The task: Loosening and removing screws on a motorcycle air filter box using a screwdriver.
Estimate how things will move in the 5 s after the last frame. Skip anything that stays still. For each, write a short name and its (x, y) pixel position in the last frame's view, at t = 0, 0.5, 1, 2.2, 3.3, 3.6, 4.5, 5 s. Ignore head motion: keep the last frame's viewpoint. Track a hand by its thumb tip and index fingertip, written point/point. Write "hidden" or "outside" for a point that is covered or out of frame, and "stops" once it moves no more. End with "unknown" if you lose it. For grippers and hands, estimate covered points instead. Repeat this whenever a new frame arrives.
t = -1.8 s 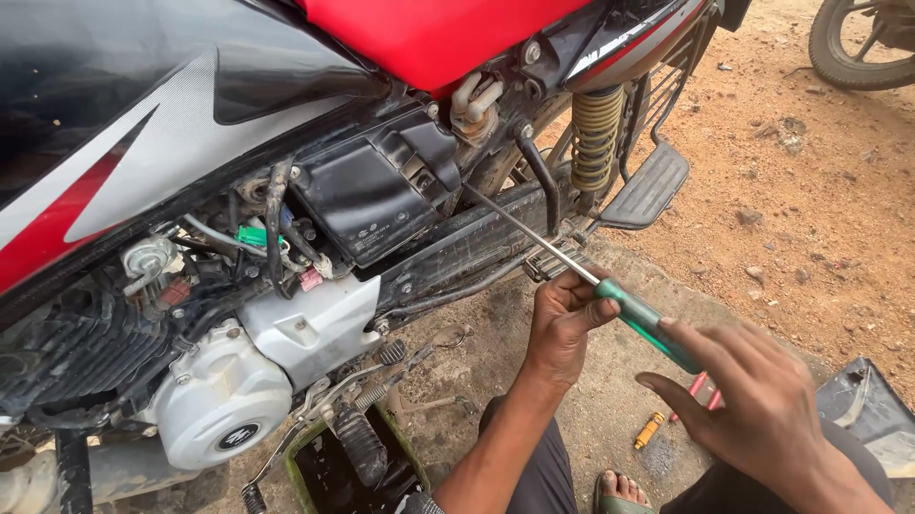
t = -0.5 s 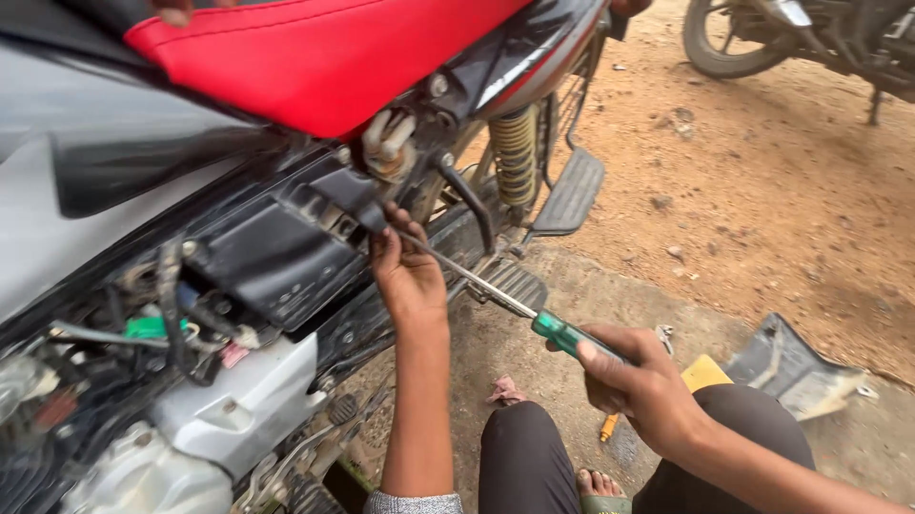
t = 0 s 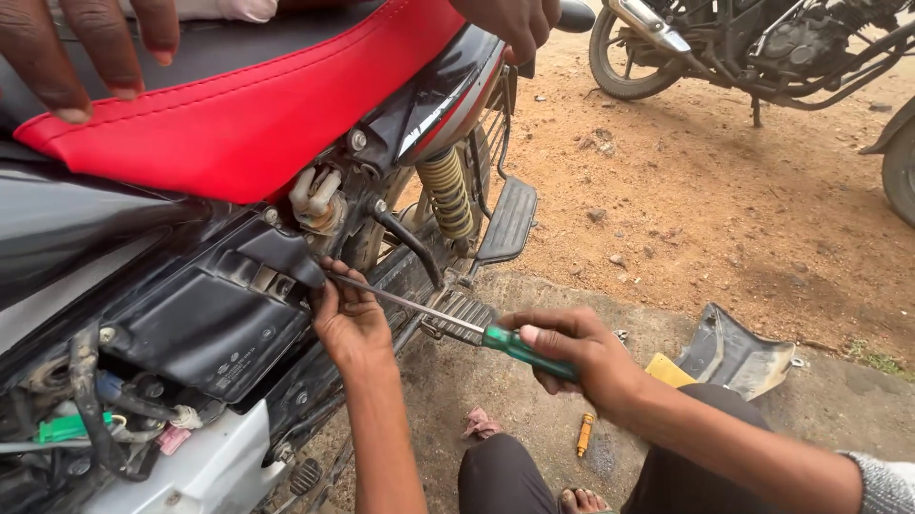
green-handled screwdriver: (469, 327) (470, 346) (469, 344) (448, 343) (457, 350) (460, 351) (466, 343) (450, 346)
left hand: (325, 277)/(322, 263) (325, 272)/(329, 269) (334, 270)/(331, 262) (307, 286)/(301, 280) (320, 282)/(319, 273) (323, 278)/(320, 271) (333, 278)/(330, 271) (316, 282)/(311, 272)
right hand: (522, 339)/(499, 331) (519, 400)/(503, 346) (515, 400)/(508, 348) (510, 345)/(504, 378) (508, 402)/(508, 349) (509, 382)/(515, 400) (506, 389)/(518, 362) (492, 388)/(485, 342)

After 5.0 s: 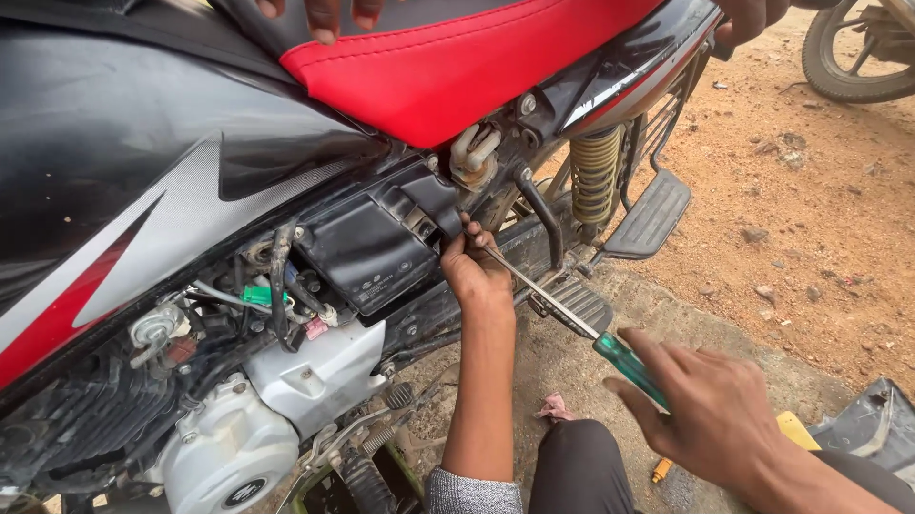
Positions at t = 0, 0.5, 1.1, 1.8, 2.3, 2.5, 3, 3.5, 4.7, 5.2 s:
green-handled screwdriver: (583, 327) (583, 323) (577, 331) (595, 313) (589, 322) (593, 326) (578, 317) (581, 299) (589, 315) (572, 341)
left hand: (456, 228)/(455, 217) (461, 225)/(461, 214) (450, 230)/(449, 221) (462, 232)/(457, 220) (464, 228)/(461, 216) (467, 232)/(463, 222) (638, 364)/(632, 345) (654, 348)/(643, 339) (663, 383)/(665, 367) (650, 394)/(644, 381)
right hand: (618, 382)/(622, 335) (630, 377)/(620, 328) (626, 399)/(610, 349) (635, 374)/(627, 328) (633, 384)/(616, 329) (640, 374)/(627, 347) (619, 358)/(637, 310) (637, 367)/(637, 332) (680, 343)/(660, 315) (625, 408)/(617, 397)

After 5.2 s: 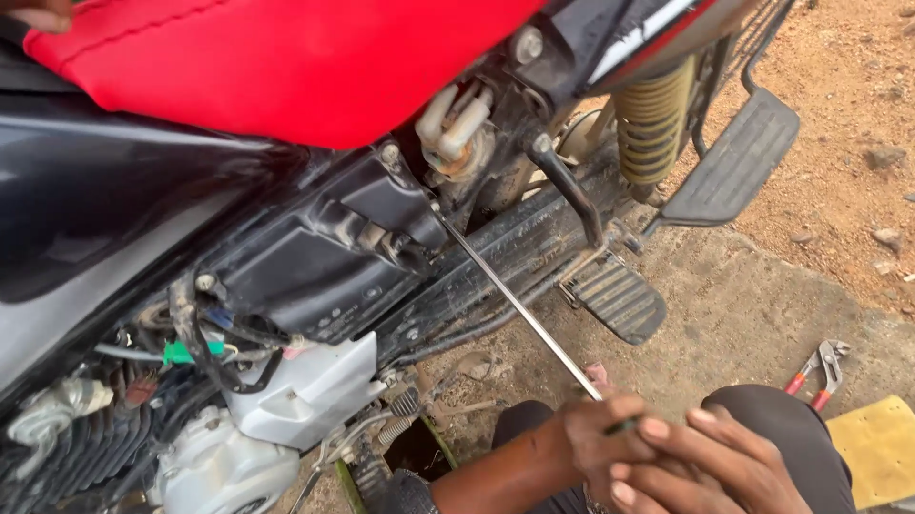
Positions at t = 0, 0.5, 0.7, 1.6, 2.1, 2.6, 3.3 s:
green-handled screwdriver: (578, 374) (585, 359) (577, 359) (587, 376) (615, 415) (568, 425) (601, 429)
left hand: (676, 460)/(671, 443) (683, 473)/(673, 458) (662, 460)/(667, 455) (690, 492)/(684, 480) outside outside/(672, 501) outside
right hand: (635, 485)/(624, 473) (671, 480)/(670, 461) (672, 500)/(659, 467) outside/(630, 472) outside/(729, 482) outside/(705, 471) (716, 473)/(635, 408)

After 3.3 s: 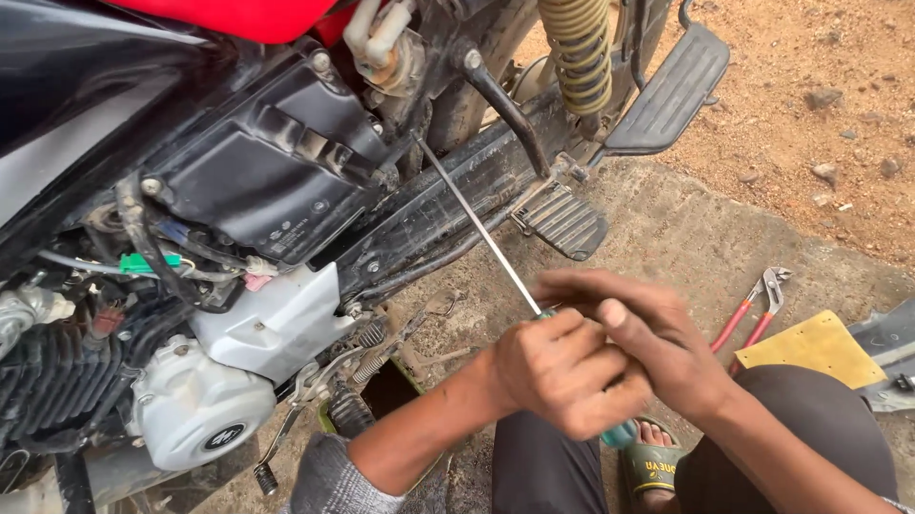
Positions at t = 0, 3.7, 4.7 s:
green-handled screwdriver: (526, 297) (553, 245) (543, 316)
left hand: (626, 374)/(613, 371) (703, 309)/(671, 309) (583, 180)/(531, 178)
right hand: (606, 303)/(555, 281) (779, 376)/(755, 349) outside

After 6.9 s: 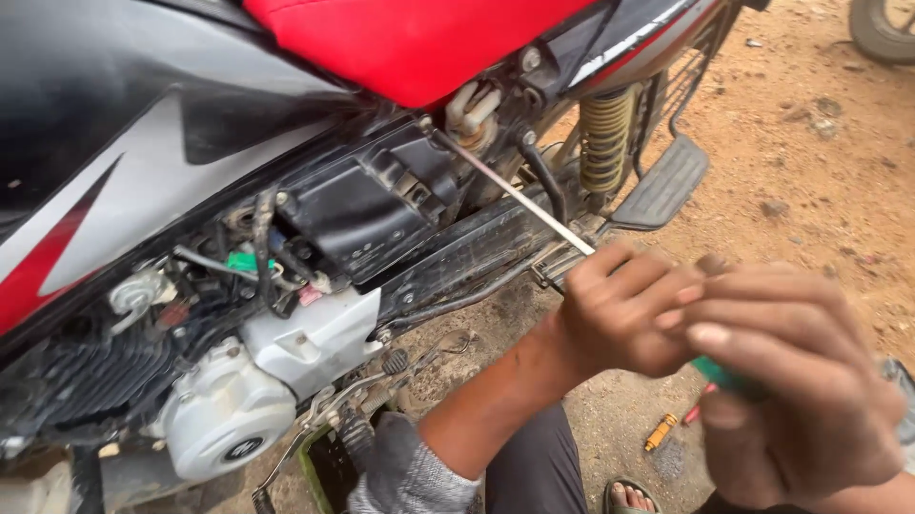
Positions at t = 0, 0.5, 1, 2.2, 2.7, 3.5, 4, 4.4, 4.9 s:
green-handled screwdriver: (586, 250) (566, 263) (554, 252) (534, 260) (598, 285) (600, 276) (608, 314) (610, 275) (578, 349)
left hand: (707, 283)/(686, 302) (695, 338)/(695, 316) (664, 338)/(663, 309) (647, 353)/(658, 332) (716, 377)/(711, 343) (720, 349)/(719, 329) (724, 317)/(749, 365) (736, 321)/(703, 333) (468, 311)/(449, 279)
right hand: (707, 384)/(721, 320) (700, 437)/(696, 374) (669, 400)/(652, 358) (693, 458)/(663, 404) (695, 398)/(673, 349) (711, 369)/(706, 327) (714, 391)/(713, 401) (749, 388)/(743, 386) (608, 440)/(612, 380)

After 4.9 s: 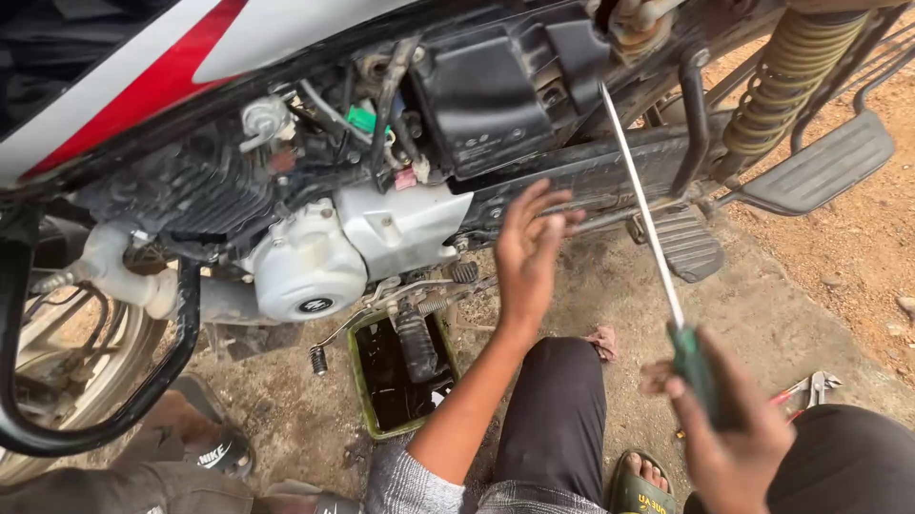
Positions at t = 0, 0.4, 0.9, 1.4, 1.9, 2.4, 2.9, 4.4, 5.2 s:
green-handled screwdriver: (668, 286) (552, 327) (548, 313) (547, 303) (530, 299) (527, 318) (534, 324) (596, 279) (563, 280)
left hand: (562, 215)/(550, 178) (470, 199)/(473, 180) (471, 182)/(477, 168) (538, 298)/(567, 293) (531, 343)/(558, 322) (529, 340)/(551, 331) (530, 359)/(554, 350) (490, 136)/(515, 108) (576, 356)/(632, 325)
right hand: (669, 380)/(695, 326) (579, 398)/(580, 354) (573, 381)/(570, 340) (570, 377)/(562, 334) (558, 368)/(561, 331) (578, 378)/(562, 361) (567, 391)/(581, 365) (644, 387)/(653, 330) (618, 408)/(612, 325)

